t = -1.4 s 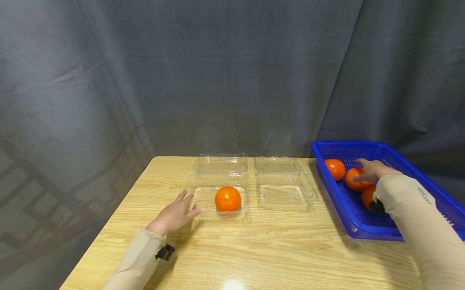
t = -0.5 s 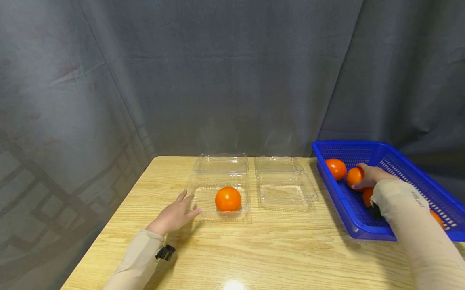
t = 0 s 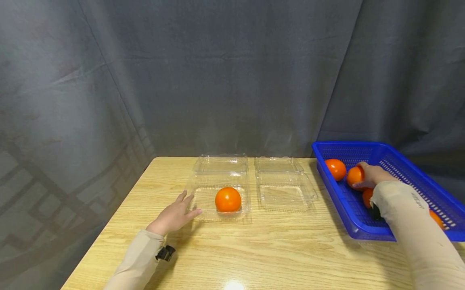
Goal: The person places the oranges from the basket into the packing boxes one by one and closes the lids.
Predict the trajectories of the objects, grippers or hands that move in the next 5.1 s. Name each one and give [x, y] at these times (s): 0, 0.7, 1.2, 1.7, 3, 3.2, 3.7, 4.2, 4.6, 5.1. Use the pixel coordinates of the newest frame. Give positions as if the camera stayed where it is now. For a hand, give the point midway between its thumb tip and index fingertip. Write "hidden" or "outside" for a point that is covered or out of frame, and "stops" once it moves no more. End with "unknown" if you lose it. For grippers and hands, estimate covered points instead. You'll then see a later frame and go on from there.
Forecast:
orange: [358, 178] [363, 172] [365, 167] [364, 162] [362, 153] [361, 152] [361, 152] [359, 151] [359, 150] [354, 150]
right hand: [361, 178] [369, 174] [370, 168] [370, 162] [367, 151] [366, 149] [366, 149] [363, 149] [363, 148] [358, 148]

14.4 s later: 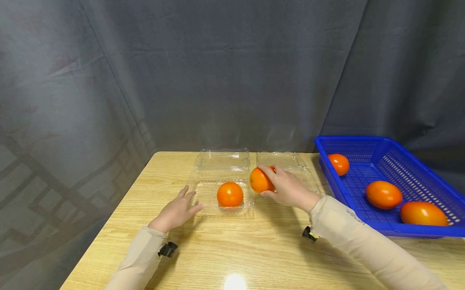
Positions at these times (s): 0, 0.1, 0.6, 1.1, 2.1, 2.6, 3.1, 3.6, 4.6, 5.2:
orange: [262, 180] [262, 180] [256, 181] [252, 182] [244, 184] [241, 186] [238, 189] [237, 190] stops
orange: [230, 195] [230, 195] [230, 195] [230, 195] [223, 195] [220, 195] [216, 196] [214, 196] [211, 196] [209, 196]
right hand: [262, 181] [261, 181] [255, 183] [251, 184] [242, 186] [239, 189] [237, 191] stops

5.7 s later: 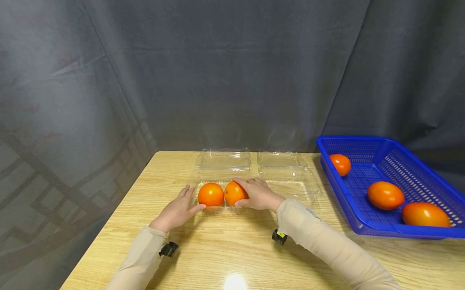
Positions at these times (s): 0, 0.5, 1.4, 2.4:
right hand: [235, 193] [235, 193] [236, 193] [244, 191]

